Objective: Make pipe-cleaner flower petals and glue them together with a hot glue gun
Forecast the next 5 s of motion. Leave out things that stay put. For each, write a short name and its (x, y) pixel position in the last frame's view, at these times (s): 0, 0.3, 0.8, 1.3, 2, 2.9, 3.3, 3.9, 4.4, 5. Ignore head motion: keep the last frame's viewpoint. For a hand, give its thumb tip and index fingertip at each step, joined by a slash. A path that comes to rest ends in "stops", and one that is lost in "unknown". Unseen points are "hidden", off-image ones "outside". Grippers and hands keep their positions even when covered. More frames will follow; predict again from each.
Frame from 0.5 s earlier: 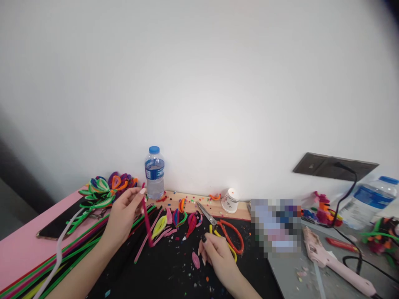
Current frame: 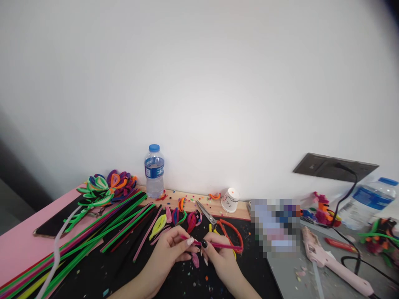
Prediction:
magenta pipe cleaner: (213, 245) (212, 246) (210, 240) (209, 238) (209, 235) (210, 236) (210, 238) (210, 237) (211, 234) (210, 234)
left hand: (195, 238)/(190, 242) (190, 232)/(189, 236) (192, 235)/(187, 246) (189, 230)/(187, 237) (195, 251)/(189, 264) (193, 243)/(190, 252) (191, 235)/(188, 241) (190, 247)/(186, 261) (192, 248)/(193, 248) (189, 245)/(193, 246)
right hand: (202, 239)/(206, 259) (200, 239)/(204, 265) (206, 232)/(208, 251) (209, 228)/(211, 246) (206, 232)/(211, 250) (207, 232)/(207, 250) (204, 234)/(202, 249) (205, 234)/(204, 252) (207, 230)/(205, 245) (207, 230)/(204, 247)

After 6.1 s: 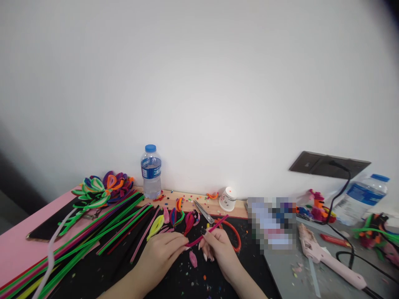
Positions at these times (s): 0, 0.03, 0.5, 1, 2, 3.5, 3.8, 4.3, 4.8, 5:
magenta pipe cleaner: (208, 232) (208, 232) (207, 233) (206, 233) (208, 233) (204, 240) (208, 233) (208, 234) (208, 235) (206, 238)
right hand: (203, 229)/(199, 250) (203, 229)/(199, 250) (202, 230)/(199, 251) (202, 231)/(200, 250) (202, 230)/(199, 248) (193, 245)/(195, 267) (203, 231)/(198, 249) (201, 232)/(194, 243) (202, 232)/(197, 254) (198, 239)/(200, 265)

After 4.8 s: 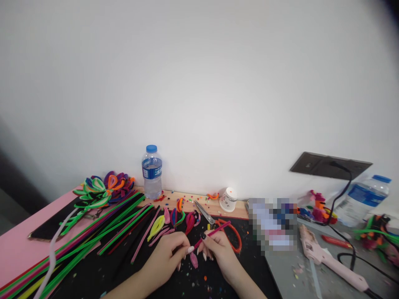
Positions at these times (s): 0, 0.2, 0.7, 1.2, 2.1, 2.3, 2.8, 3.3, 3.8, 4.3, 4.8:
magenta pipe cleaner: (208, 235) (206, 238) (209, 234) (208, 236) (204, 243) (209, 237) (209, 241) (209, 239) (203, 245) (206, 236) (207, 236)
left hand: (190, 245)/(185, 258) (192, 257)/(191, 269) (192, 250)/(191, 247) (191, 238)/(190, 246) (194, 265)/(193, 276) (194, 254)/(193, 255) (191, 238)/(191, 245) (192, 248)/(189, 260) (195, 271)/(192, 281) (192, 254)/(196, 242) (189, 251)/(194, 249)
right hand: (202, 232)/(197, 254) (199, 239)/(200, 265) (205, 231)/(199, 250) (202, 234)/(194, 252) (197, 249)/(209, 262) (203, 234)/(207, 250) (198, 239)/(198, 256) (203, 234)/(207, 259) (194, 245)/(206, 266) (208, 228)/(207, 250) (206, 229)/(205, 252)

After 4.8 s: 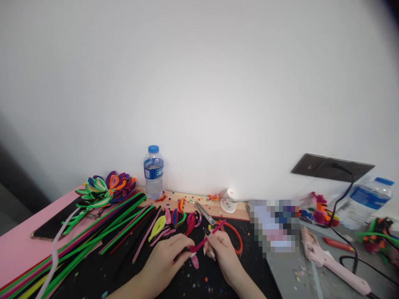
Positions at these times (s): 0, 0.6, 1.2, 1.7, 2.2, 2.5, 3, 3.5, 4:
left hand: (190, 251)/(195, 250) (189, 246)/(192, 235) (192, 236)/(191, 244) (195, 257)/(192, 270) (197, 263)/(194, 271) (189, 234)/(193, 245) (193, 241)/(192, 248) (194, 243)/(191, 249) (194, 248)/(189, 257)
right hand: (207, 230)/(205, 253) (207, 230)/(201, 252) (204, 233)/(198, 254) (202, 238)/(211, 260) (199, 238)/(209, 260) (203, 234)/(205, 248) (202, 234)/(201, 242) (207, 230)/(206, 239) (203, 234)/(203, 243)

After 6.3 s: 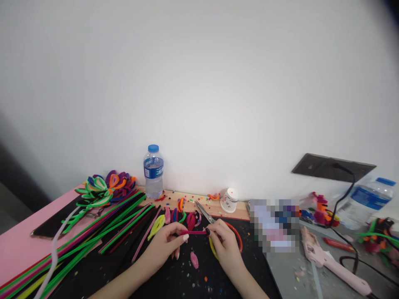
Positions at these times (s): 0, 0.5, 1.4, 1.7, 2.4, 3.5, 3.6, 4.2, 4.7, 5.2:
magenta pipe cleaner: (194, 233) (195, 233) (197, 238) (194, 232) (186, 242) (189, 231) (189, 232) (197, 230) (197, 238) (196, 243)
left hand: (189, 235)/(187, 236) (190, 238)/(186, 242) (192, 250)/(186, 253) (187, 232)/(181, 241) (183, 224)/(176, 237) (179, 221)/(182, 216) (181, 222)/(182, 218) (189, 239)/(189, 235) (189, 244)/(191, 242) (191, 251)/(187, 256)
right hand: (211, 230)/(206, 236) (215, 229)/(208, 234) (214, 230)/(209, 236) (211, 233)/(209, 242) (195, 253)/(193, 265) (201, 245)/(194, 252) (201, 245)/(194, 251) (211, 235)/(208, 244) (212, 235)/(208, 243) (209, 240)/(204, 246)

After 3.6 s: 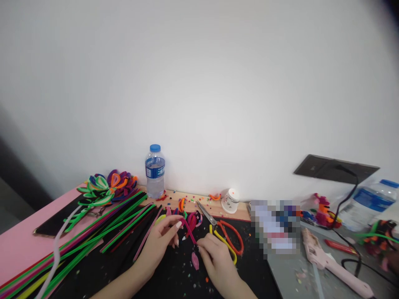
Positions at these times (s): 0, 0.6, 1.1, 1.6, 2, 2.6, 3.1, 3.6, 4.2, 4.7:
magenta pipe cleaner: (190, 232) (198, 231) (198, 239) (197, 243) (196, 238) (187, 250) (192, 240) (196, 237) (197, 250) (197, 256)
left hand: (182, 222)/(183, 218) (190, 239)/(190, 236) (190, 244)/(192, 242) (192, 251)/(188, 256) (189, 240)/(183, 247) (190, 232)/(182, 245) (187, 227)/(185, 241) (187, 227)/(189, 232) (194, 254)/(188, 263) (196, 264)/(191, 267)
right hand: (202, 245)/(195, 251) (212, 235)/(209, 245) (213, 236)/(209, 243) (210, 240)/(205, 247) (212, 237)/(208, 245) (192, 263)/(189, 274) (202, 251)/(198, 262) (208, 240)/(205, 252) (206, 240)/(205, 251) (204, 242)/(205, 246)

